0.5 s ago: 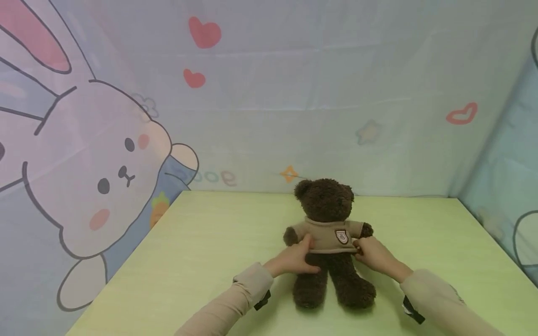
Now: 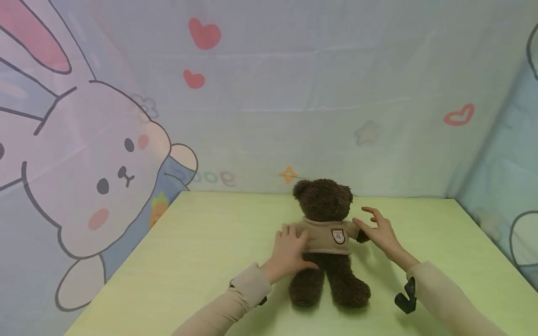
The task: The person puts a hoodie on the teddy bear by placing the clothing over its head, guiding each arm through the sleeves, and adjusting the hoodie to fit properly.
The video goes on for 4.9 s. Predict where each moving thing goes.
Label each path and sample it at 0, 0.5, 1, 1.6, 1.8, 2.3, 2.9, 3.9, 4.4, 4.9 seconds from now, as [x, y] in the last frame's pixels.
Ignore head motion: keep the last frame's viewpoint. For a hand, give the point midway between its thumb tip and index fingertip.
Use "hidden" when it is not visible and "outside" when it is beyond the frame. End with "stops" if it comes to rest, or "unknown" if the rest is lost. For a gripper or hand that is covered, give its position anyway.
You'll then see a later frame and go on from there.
brown teddy bear in a tan hoodie: [324, 237] [320, 236] [321, 230] [321, 226] [321, 226] [324, 225] [326, 224] [318, 229] [319, 223] [321, 223]
left hand: [310, 244] [300, 228] [299, 224] [296, 221] [295, 220] [296, 216] [296, 217] [294, 222] [289, 213] [293, 212]

